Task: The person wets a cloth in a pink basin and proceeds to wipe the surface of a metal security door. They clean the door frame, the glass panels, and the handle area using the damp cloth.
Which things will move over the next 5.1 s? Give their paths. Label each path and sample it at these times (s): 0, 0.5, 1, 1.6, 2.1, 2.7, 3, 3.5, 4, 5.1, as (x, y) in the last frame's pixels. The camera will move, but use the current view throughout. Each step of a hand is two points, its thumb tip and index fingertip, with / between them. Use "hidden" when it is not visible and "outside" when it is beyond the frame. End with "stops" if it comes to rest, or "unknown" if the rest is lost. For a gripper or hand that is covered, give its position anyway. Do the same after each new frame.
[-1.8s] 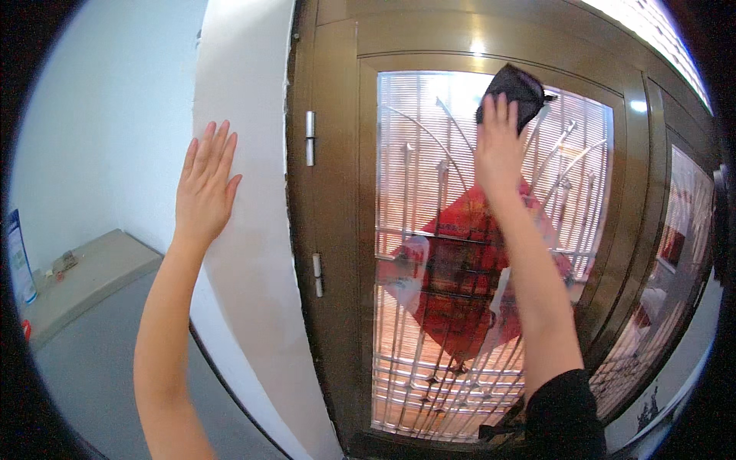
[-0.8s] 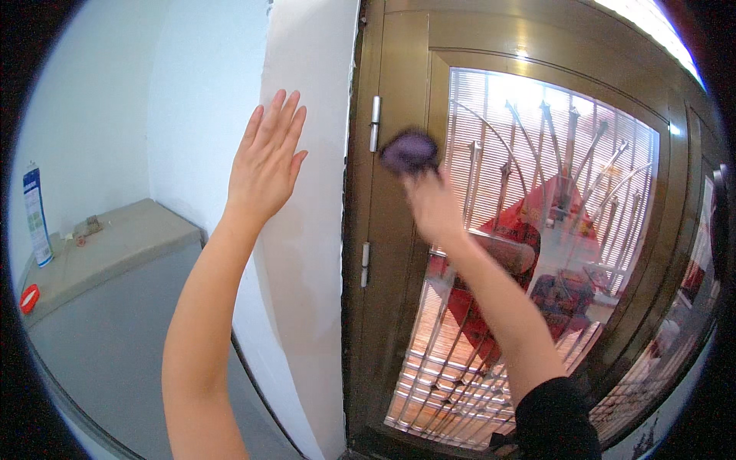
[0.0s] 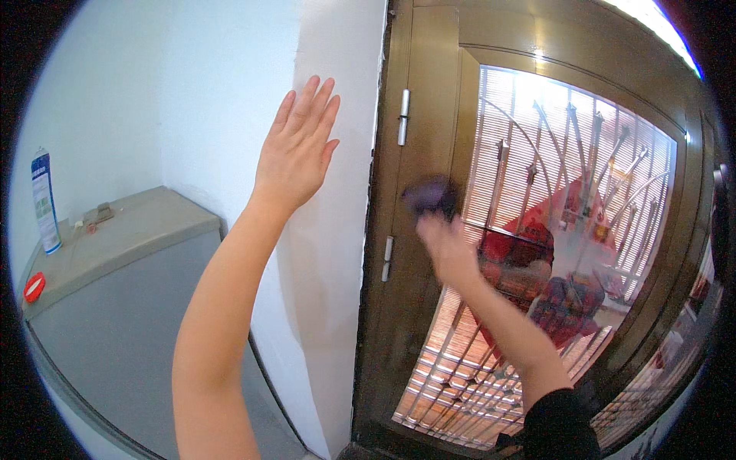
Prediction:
purple and dark gray cloth: (430, 198) (439, 123) (387, 203) (394, 165) (402, 31) (392, 135) (384, 206) (398, 216) (383, 256) (367, 345)
right hand: (438, 248)/(427, 225) (431, 174)/(426, 147) (393, 227)/(393, 218) (397, 174)/(389, 157) (395, 58)/(392, 36) (382, 161)/(384, 153) (371, 229)/(375, 219) (420, 179)/(419, 172) (386, 245)/(382, 237) (367, 357)/(361, 349)

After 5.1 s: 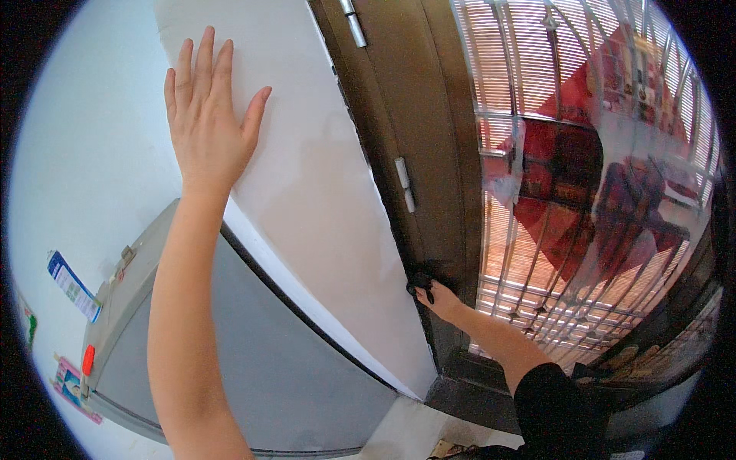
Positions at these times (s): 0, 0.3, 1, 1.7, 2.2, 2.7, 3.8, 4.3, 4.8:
purple and dark gray cloth: (422, 282) (408, 231) (429, 297) (465, 292) (499, 303) (672, 204) (662, 282) (617, 333) (671, 284)
right hand: (424, 296)/(416, 288) (412, 251)/(404, 242) (440, 309)/(441, 304) (484, 311)/(486, 305) (515, 312)/(507, 299) (642, 223)/(651, 204) (646, 300)/(655, 297) (602, 344)/(615, 332) (658, 300)/(664, 295)

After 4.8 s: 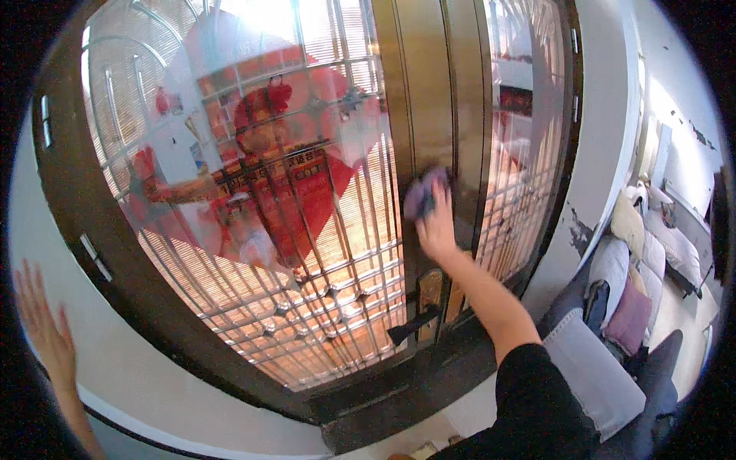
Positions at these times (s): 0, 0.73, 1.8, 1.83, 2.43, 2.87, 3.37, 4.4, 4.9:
purple and dark gray cloth: (425, 195) (433, 103) (419, 146) (413, 160) (449, 141) (430, 16) (405, 201) (436, 173) (434, 236)
left hand: (60, 321)/(45, 291) (311, 407)/(292, 390) (373, 451)/(350, 446) (374, 450)/(351, 445) (384, 398)/(374, 383) (323, 362)/(306, 345) (347, 357)/(328, 343) (388, 397)/(371, 388) (394, 404)/(376, 396)
right hand: (421, 218)/(425, 209) (429, 128)/(429, 115) (429, 173)/(418, 166) (426, 182)/(415, 176) (450, 153)/(456, 126) (407, 28)/(417, 19) (417, 220)/(415, 216) (440, 199)/(435, 193) (447, 245)/(437, 236)

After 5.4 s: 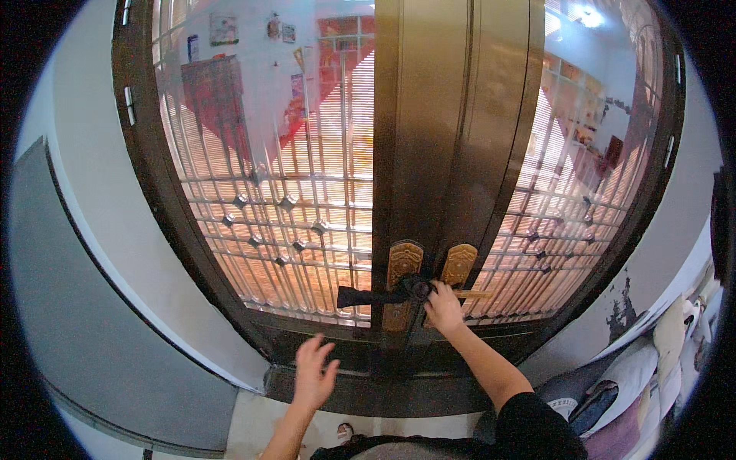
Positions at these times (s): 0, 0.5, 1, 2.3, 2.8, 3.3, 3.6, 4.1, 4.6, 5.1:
purple and dark gray cloth: (416, 287) (387, 333) (398, 257) (338, 204) (302, 241) (212, 223) (232, 262) (183, 224) (161, 135) (167, 183)
left hand: (338, 365)/(332, 344) (378, 321)/(377, 314) (421, 283)/(423, 257) (377, 200)/(363, 204) (335, 237)/(318, 228) (231, 213)/(231, 214) (244, 245)/(244, 247) (204, 220)/(201, 216) (180, 124)/(183, 135) (179, 171)/(183, 178)
right hand: (429, 303)/(430, 295) (399, 339)/(401, 315) (465, 325)/(460, 318) (457, 285)/(449, 282) (405, 236)/(400, 221) (387, 211)/(389, 185) (390, 210)/(391, 184) (389, 212)/(393, 186) (358, 203)/(364, 179) (341, 209)/(331, 186)

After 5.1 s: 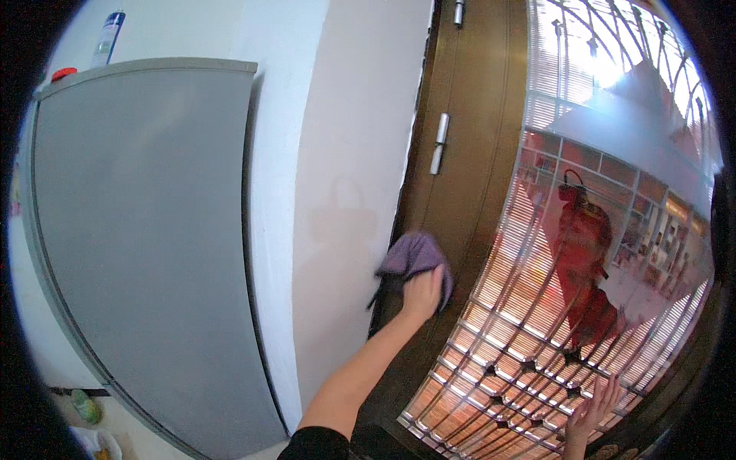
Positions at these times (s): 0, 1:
purple and dark gray cloth: (414, 264) (397, 332)
left hand: (443, 265)/(436, 271) (422, 349)/(416, 344)
right hand: (593, 400)/(601, 377) (577, 403)/(589, 382)

